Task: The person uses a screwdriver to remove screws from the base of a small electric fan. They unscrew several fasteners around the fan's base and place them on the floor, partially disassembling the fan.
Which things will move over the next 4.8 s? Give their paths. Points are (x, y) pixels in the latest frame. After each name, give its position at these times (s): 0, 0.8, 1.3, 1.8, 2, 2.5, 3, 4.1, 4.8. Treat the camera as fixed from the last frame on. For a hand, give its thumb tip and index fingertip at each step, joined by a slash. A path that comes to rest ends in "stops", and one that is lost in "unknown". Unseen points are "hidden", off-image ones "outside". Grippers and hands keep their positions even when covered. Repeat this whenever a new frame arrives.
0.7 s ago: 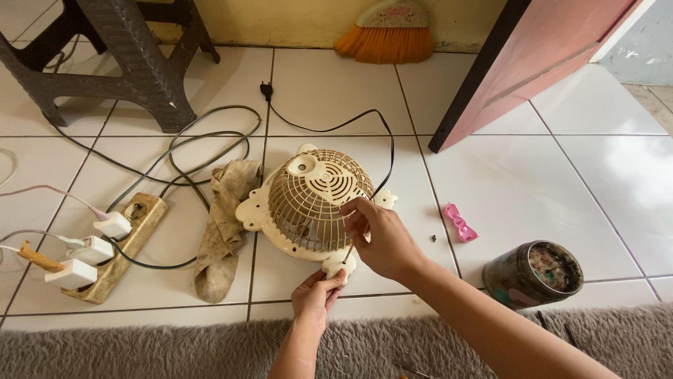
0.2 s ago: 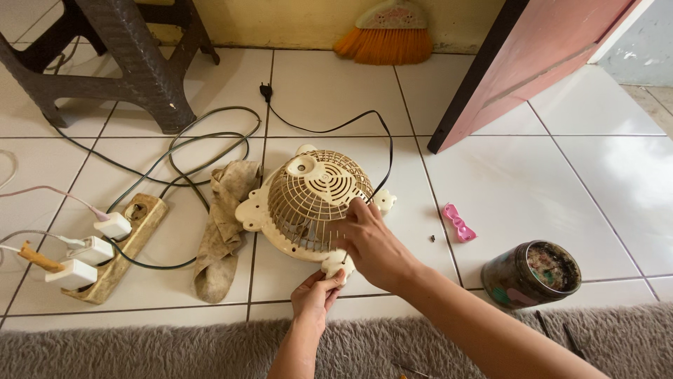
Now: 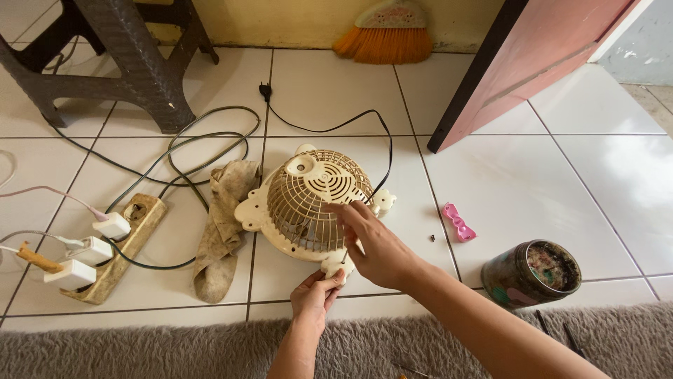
orange-handled screwdriver: (349, 246) (349, 247) (401, 318) (387, 310) (391, 312) (394, 313) (402, 330) hidden hidden
left hand: (340, 272)/(335, 268) (341, 272)/(334, 268) (343, 271)/(331, 267) (316, 264)/(332, 266) (320, 267)/(333, 265) (334, 257)/(337, 265) (336, 257)/(343, 268) (331, 259)/(334, 262) (331, 262)/(326, 269)
right hand: (347, 239)/(328, 214) (341, 235)/(323, 221) (397, 284)/(388, 276) (367, 269)/(360, 263) (354, 271)/(347, 256) (356, 273)/(348, 259) (354, 275)/(354, 267) (378, 247)/(377, 242) (331, 283)/(351, 240)

